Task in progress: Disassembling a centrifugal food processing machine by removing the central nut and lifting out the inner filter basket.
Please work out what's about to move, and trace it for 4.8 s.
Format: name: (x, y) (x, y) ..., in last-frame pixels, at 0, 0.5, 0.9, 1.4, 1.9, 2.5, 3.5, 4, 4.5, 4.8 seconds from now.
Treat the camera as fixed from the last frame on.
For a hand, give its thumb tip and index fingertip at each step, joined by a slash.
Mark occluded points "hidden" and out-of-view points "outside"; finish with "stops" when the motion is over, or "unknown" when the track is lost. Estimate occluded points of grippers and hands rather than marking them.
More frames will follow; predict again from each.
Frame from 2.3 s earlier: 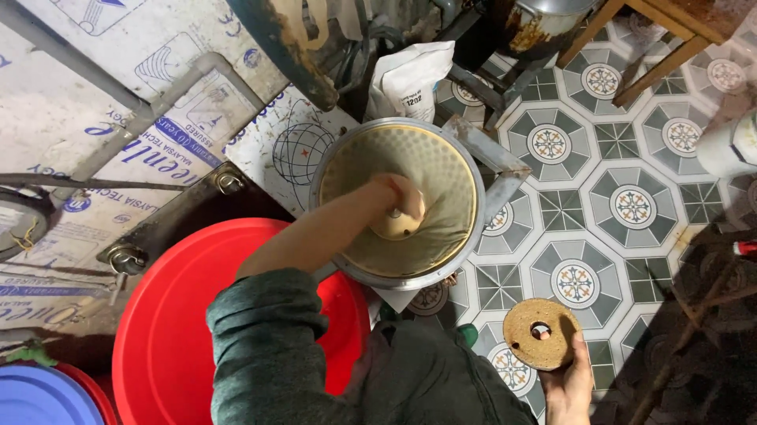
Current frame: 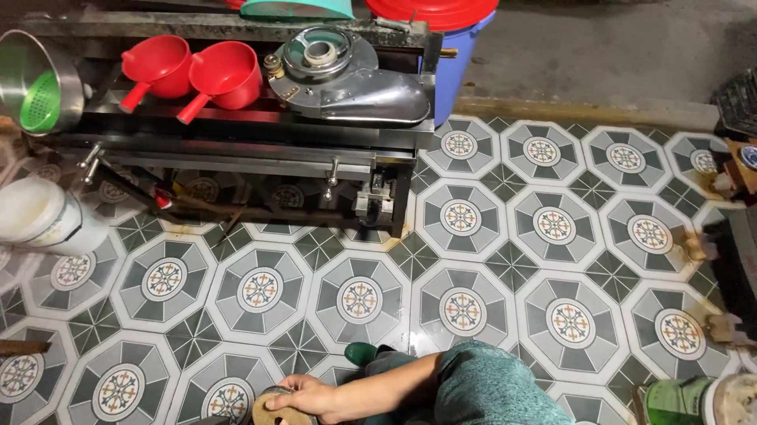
tan grinding stone disc with centre hole: (279, 410) (296, 423) outside outside outside outside outside outside outside outside
right hand: (267, 403)/(278, 396) (280, 403)/(287, 388) outside outside outside outside outside outside outside outside

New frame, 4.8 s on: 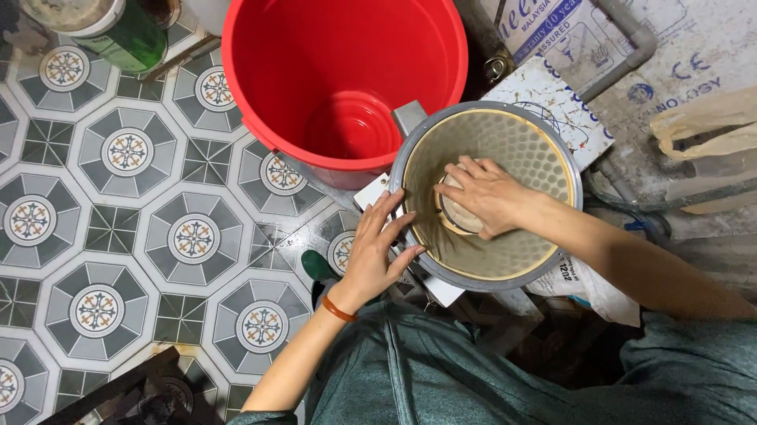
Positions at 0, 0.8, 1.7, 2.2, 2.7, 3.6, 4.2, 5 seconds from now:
left hand: (424, 248)/(416, 215) (422, 247)/(414, 216) (422, 248)/(414, 217) (442, 287)/(439, 245) (440, 275)/(436, 243) (441, 274)/(434, 241) (441, 274)/(429, 241) (438, 273)/(426, 238)
right hand: (489, 240)/(439, 188) (473, 240)/(437, 182) (463, 242)/(437, 188) (456, 236)/(437, 183) (447, 234)/(442, 178) (447, 237)/(441, 178) (457, 240)/(435, 187) (450, 227)/(436, 188)

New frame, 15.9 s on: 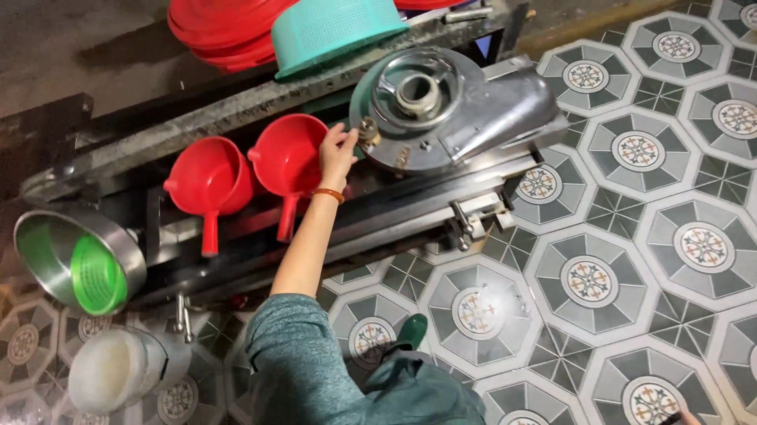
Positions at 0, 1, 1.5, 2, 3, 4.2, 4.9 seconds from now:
brass and steel nut assembly: (368, 130) (365, 158) (374, 168) (454, 335) outside outside outside
left hand: (355, 130)/(342, 125) (363, 141)/(353, 145) (373, 174)/(377, 157) unknown

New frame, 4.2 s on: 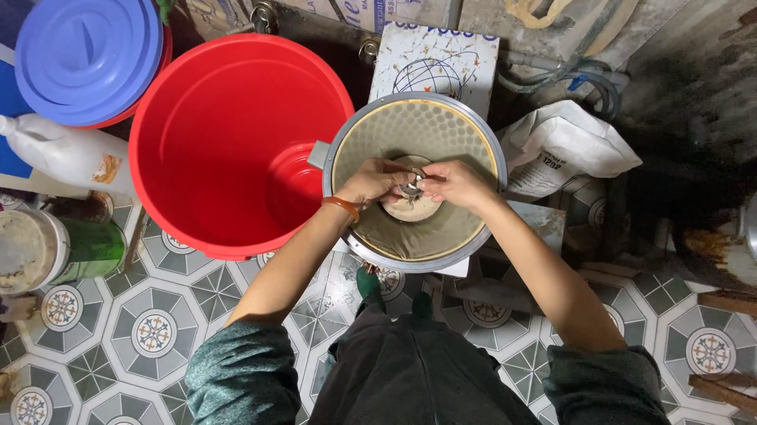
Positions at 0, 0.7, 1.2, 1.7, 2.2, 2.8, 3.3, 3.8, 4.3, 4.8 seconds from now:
left hand: (419, 175)/(410, 171) (424, 177)/(415, 170) (424, 176)/(415, 170) (414, 166)/(416, 168) (377, 156)/(386, 152) (342, 167)/(349, 155) (330, 160)/(331, 141) (286, 132)/(292, 117) (315, 123)/(322, 115) (296, 129)/(302, 116)
right hand: (417, 184)/(418, 170) (421, 186)/(422, 173) (426, 186)/(421, 169) (430, 193)/(423, 174) (422, 190)/(417, 171) (423, 193)/(424, 173) (419, 208)/(429, 180) (390, 191)/(428, 185) (408, 201)/(423, 191) (409, 204)/(417, 192)

